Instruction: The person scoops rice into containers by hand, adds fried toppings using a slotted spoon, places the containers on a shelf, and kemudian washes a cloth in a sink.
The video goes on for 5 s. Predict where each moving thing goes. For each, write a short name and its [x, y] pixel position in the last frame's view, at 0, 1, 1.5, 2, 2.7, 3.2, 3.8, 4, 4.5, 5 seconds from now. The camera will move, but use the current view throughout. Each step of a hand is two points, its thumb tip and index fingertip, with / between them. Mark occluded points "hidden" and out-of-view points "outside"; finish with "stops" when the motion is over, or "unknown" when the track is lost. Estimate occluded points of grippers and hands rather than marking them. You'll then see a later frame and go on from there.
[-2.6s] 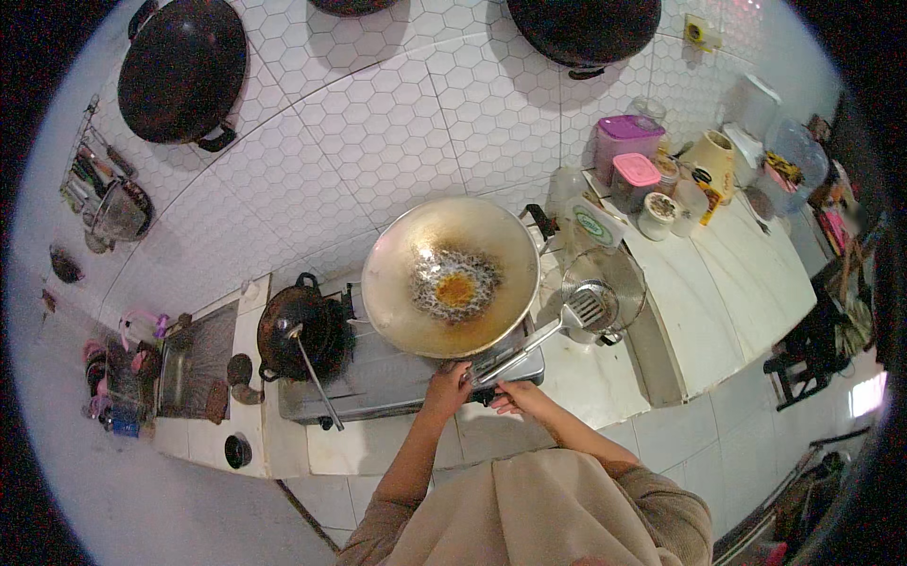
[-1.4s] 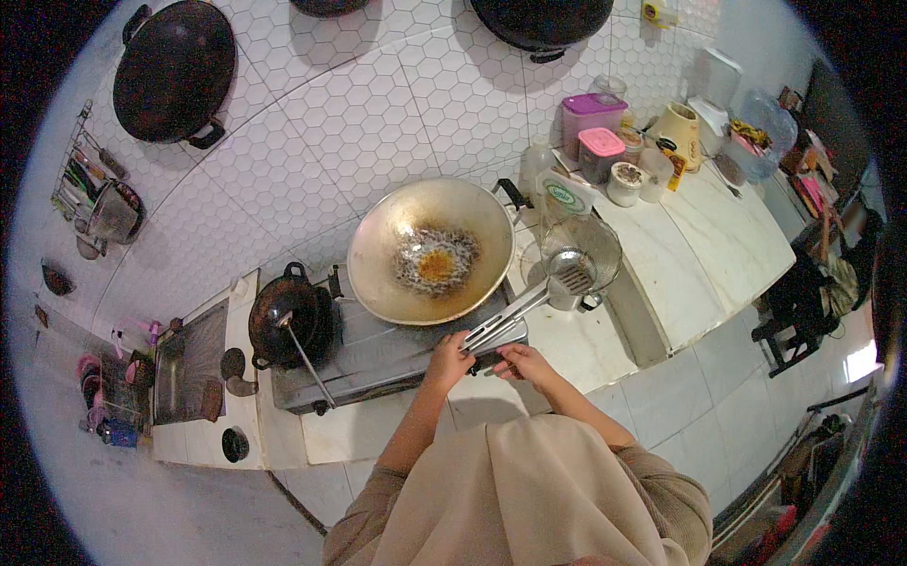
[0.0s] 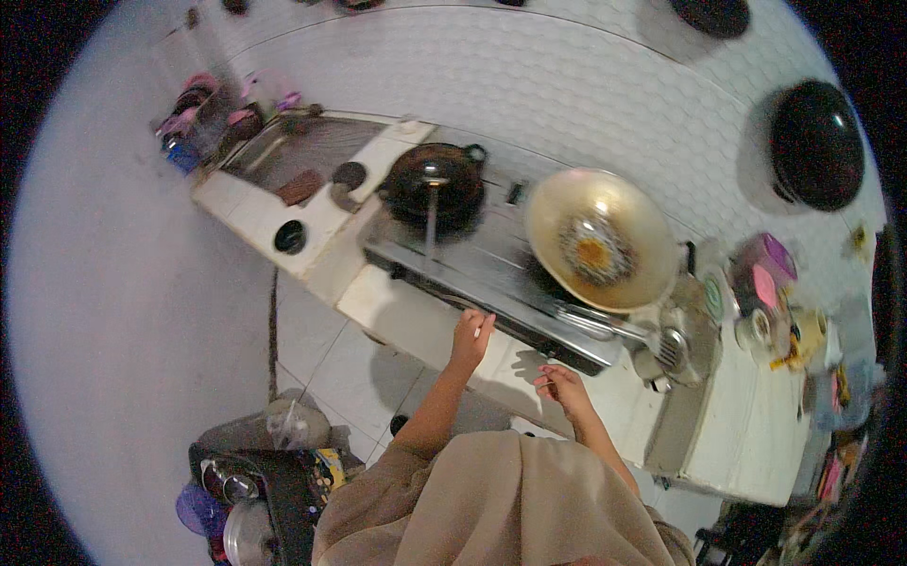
brown patterned cloth: [299, 187] [294, 184] [298, 184] [260, 153] [273, 142] [290, 140] [286, 148] stops
purple faucet handle: [291, 100] [291, 100] [291, 100] [291, 100] [277, 105] [296, 101] [252, 101] stops
left hand: [489, 320]/[488, 322] [248, 256]/[250, 247] [219, 246]/[222, 243] [242, 163]/[256, 162] [271, 138]/[279, 138] [285, 133]/[296, 133] [288, 144]/[297, 142] [288, 151]/[294, 148] [282, 154]/[289, 154] [283, 153]/[287, 152]
right hand: [548, 370]/[539, 370] [290, 207]/[301, 200] [293, 182]/[303, 177] [264, 143]/[269, 144] [290, 118]/[299, 116] [311, 116]/[320, 108] [278, 136]/[289, 140] [279, 144]/[287, 147] [289, 152]/[292, 150] [286, 138]/[284, 144]

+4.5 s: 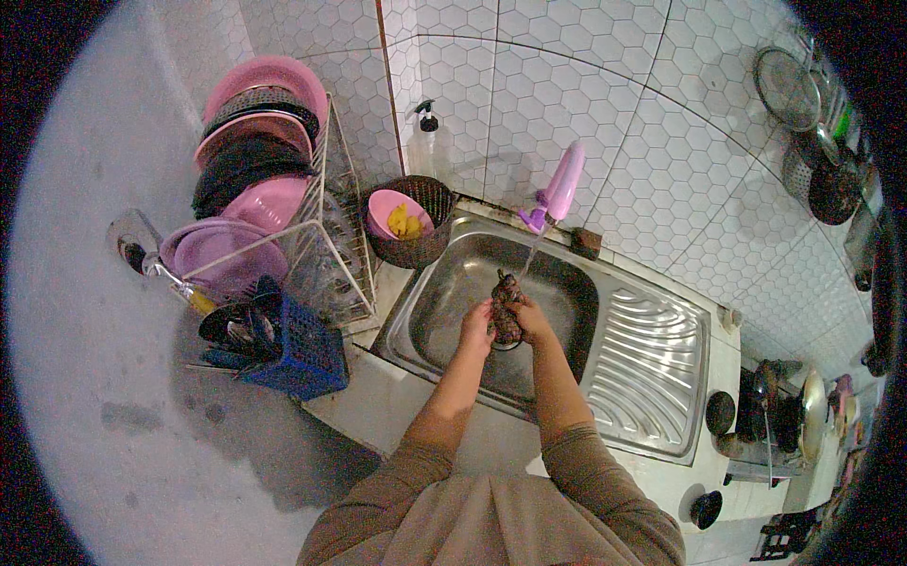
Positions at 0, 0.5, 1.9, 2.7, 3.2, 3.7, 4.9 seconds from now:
brown patterned cloth: [506, 310] [507, 311] [509, 304] [496, 317] [507, 319] [493, 324] [529, 299]
left hand: [486, 303]/[491, 299] [497, 306]/[493, 300] [491, 288]/[496, 281] [525, 286]/[515, 285] [531, 266]/[521, 273] [518, 255]/[509, 265] [514, 261]/[520, 272]
right hand: [504, 304]/[501, 295] [516, 283]/[499, 289] [544, 279]/[511, 280] [493, 300]/[496, 291] [497, 309]/[498, 298] [486, 299]/[493, 291] [516, 296]/[511, 295]

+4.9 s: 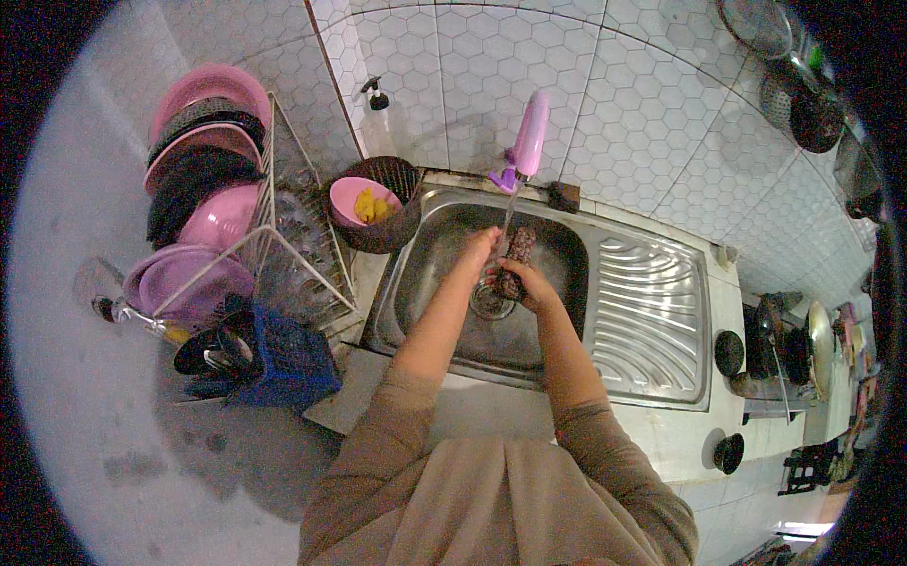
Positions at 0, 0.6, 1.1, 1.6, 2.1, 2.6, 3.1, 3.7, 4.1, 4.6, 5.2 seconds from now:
brown patterned cloth: [514, 263] [482, 274] [499, 269] [506, 259] [501, 270] [504, 299] [502, 293] [506, 293] [505, 280] [500, 284] [489, 289]
left hand: [493, 226]/[501, 237] [479, 255]/[490, 262] [501, 254]/[501, 251] [511, 276]/[490, 242] [495, 290]/[492, 264] [493, 277]/[500, 268] [493, 307]/[494, 293] [491, 281]/[493, 273] [505, 301]/[496, 294] [515, 302]/[508, 298] [506, 300]/[497, 308]
right hand: [501, 262]/[495, 262] [496, 226]/[498, 245] [490, 175]/[509, 173] [513, 191]/[508, 206] [506, 267]/[502, 268] [498, 305]/[492, 298] [508, 303]/[503, 284] [504, 312]/[502, 308] [516, 281]/[518, 271] [492, 274]/[505, 271] [480, 285]/[492, 284]

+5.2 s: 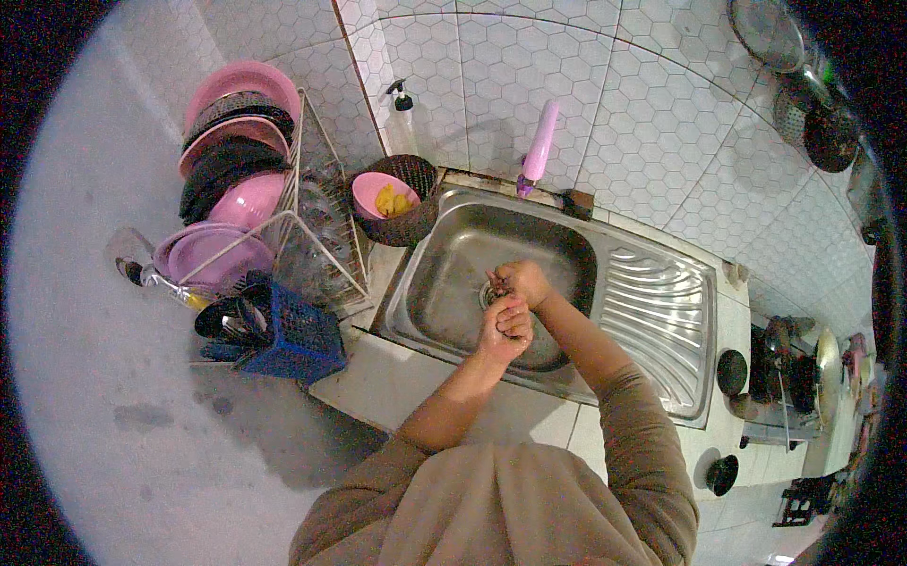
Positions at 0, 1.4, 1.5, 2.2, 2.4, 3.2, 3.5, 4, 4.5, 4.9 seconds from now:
brown patterned cloth: [500, 287] [617, 389] [629, 415] [660, 447] [692, 449] [489, 412] [456, 402] [382, 367] [477, 368] [438, 362]
small black bowl: [723, 475] [723, 475] [723, 475] [705, 464] [735, 456] [692, 408] [704, 422] [712, 424] [717, 438] [717, 438]
left hand: [515, 298]/[505, 305] [604, 365]/[606, 355] [615, 388]/[617, 373] [672, 473]/[682, 445] [701, 477]/[713, 452] [522, 417]/[512, 388] [488, 406]/[477, 378] [420, 373]/[407, 344] [507, 365]/[500, 339] [411, 375]/[391, 355]
right hand: [494, 284]/[505, 283] [644, 395]/[631, 392] [663, 415]/[654, 415] [720, 468]/[721, 462] [742, 463]/[743, 456] [706, 407]/[704, 400] [719, 419]/[718, 414] [736, 418]/[742, 413] [513, 369]/[511, 347] [428, 390]/[422, 353]

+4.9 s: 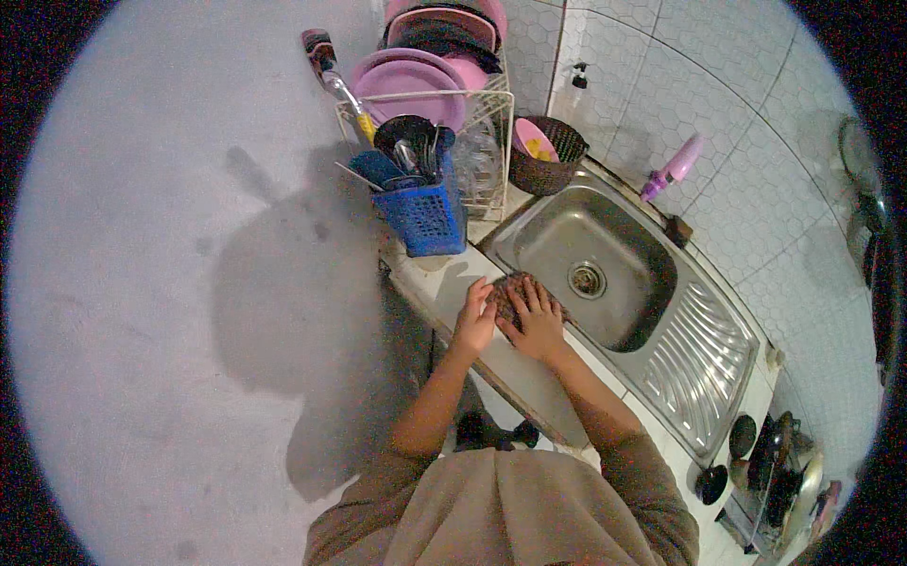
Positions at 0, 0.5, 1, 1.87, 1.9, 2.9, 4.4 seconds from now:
brown patterned cloth: [523, 301] [514, 294] [499, 242] [654, 416] [665, 421] [720, 381] [663, 303]
left hand: [493, 302]/[484, 277] [480, 308]/[469, 285] [493, 301]/[487, 277] [631, 333]/[637, 314] [635, 336]/[641, 317] [640, 342]/[647, 324] [620, 305]/[620, 290]
right hand: [502, 322]/[513, 286] [515, 309]/[523, 277] [490, 254]/[495, 228] [642, 428]/[654, 408] [651, 432]/[664, 413] [735, 393]/[727, 385] [679, 298]/[683, 288]

